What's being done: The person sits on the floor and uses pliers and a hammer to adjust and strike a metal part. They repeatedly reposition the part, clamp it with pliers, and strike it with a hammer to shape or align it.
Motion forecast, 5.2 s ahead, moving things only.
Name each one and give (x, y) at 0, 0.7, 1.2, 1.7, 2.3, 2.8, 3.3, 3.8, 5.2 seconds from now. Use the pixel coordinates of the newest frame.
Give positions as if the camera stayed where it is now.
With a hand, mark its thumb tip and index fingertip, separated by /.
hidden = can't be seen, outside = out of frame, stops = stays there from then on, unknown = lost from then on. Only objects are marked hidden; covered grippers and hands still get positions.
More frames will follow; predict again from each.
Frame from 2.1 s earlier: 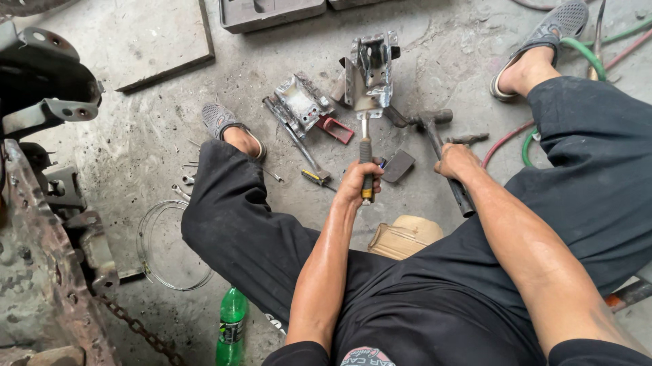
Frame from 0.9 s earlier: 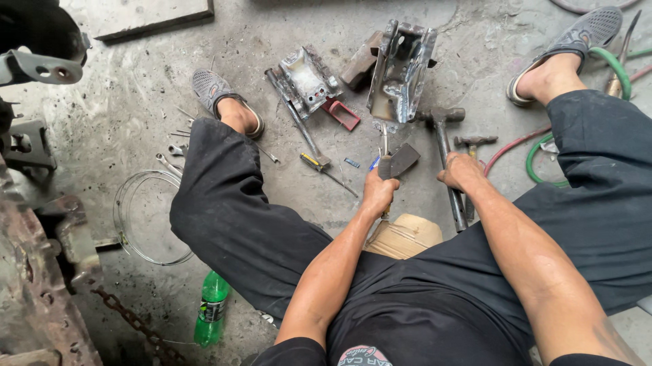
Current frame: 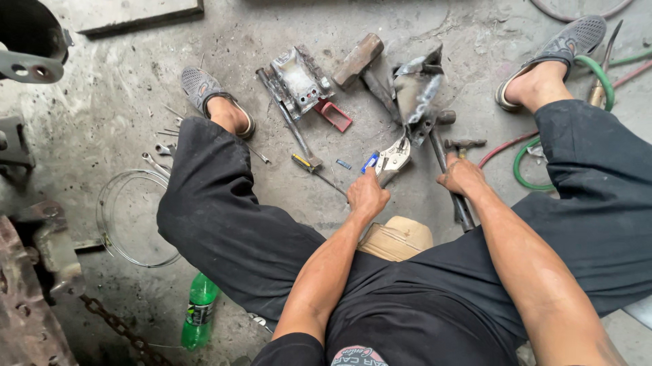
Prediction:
welded metal bracket: (419, 89) (418, 85) (401, 61) (388, 60) (369, 55) (365, 58) (361, 54) (359, 56) (361, 47)
locking pliers: (387, 165) (371, 155) (333, 110) (326, 109) (322, 129) (317, 126) (319, 121) stops
ball-peen hammer with dark metal handle: (448, 166) (461, 153) (455, 149) (455, 151) (457, 155) (420, 93) (404, 86) (398, 87) hidden
left hand: (380, 190)/(372, 178) (361, 171)/(354, 160) (313, 120)/(316, 111) (303, 120)/(307, 113) (311, 145)/(305, 134) (306, 141)/(304, 133) (308, 141)/(303, 131) (306, 143)/(303, 133) (309, 138)/(308, 130)
right hand: (437, 178)/(449, 162) (474, 175)/(475, 166) (472, 174)/(471, 167) (469, 175)/(469, 168) (458, 169)/(462, 172) (419, 131)/(425, 137) (404, 113)/(413, 125) (398, 109)/(408, 122) (459, 8)/(466, 27)

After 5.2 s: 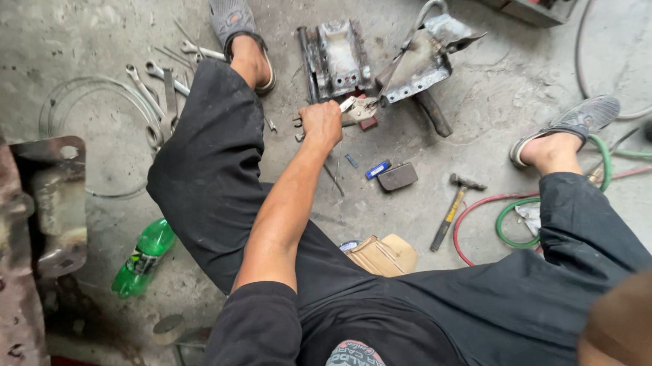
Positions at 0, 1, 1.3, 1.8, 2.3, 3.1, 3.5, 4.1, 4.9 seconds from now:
welded metal bracket: (420, 57) (467, 93) (474, 89) (476, 78) (472, 75) (469, 74) (503, 82) (499, 109) (505, 112)
locking pliers: (348, 112) (397, 145) (409, 156) (415, 158) (409, 160) (414, 162) (437, 154) (446, 178) (448, 182)
ball-peen hammer with dark metal handle: hidden (496, 185) (464, 192) (457, 192) (457, 195) (453, 193) (455, 195) (453, 196) (449, 193)
left hand: (330, 125)/(331, 117) (381, 160)/(381, 152) (396, 178)/(398, 166) (408, 185)/(406, 175) (414, 182)/(413, 174) (425, 177)/(419, 176) (437, 177)/(429, 165) (438, 176)/(451, 180) (451, 195)/(455, 167)
right hand: (578, 88)/(568, 105) (480, 189)/(478, 201) (453, 197)/(466, 198) (447, 203)/(465, 198) (446, 205)/(461, 199) (440, 206)/(455, 198) (441, 205)/(455, 197) (436, 206)/(452, 197) (435, 204)/(448, 195)

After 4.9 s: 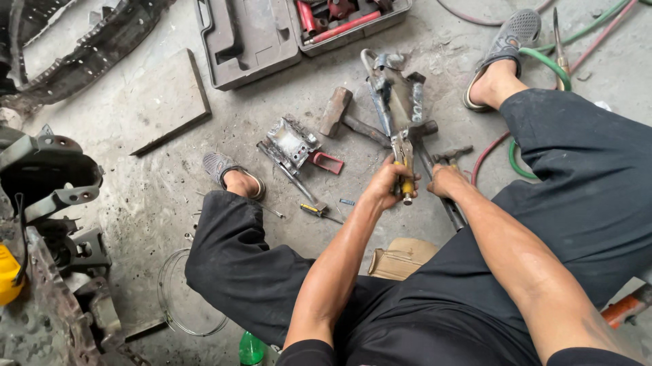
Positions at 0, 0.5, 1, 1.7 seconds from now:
welded metal bracket: (395, 91) (387, 104) (315, 91) (302, 98)
locking pliers: (404, 166) (381, 181) (349, 154) (338, 146)
ball-peen hammer with dark metal handle: (433, 171) (431, 168) (419, 161) (420, 157)
left hand: (409, 174)/(405, 151) (388, 192)/(382, 161) (359, 156)/(345, 134) (343, 138)/(340, 127)
right hand: (426, 188)/(435, 173) (423, 183)/(431, 169) (410, 170)/(416, 162) (411, 166)/(416, 156)

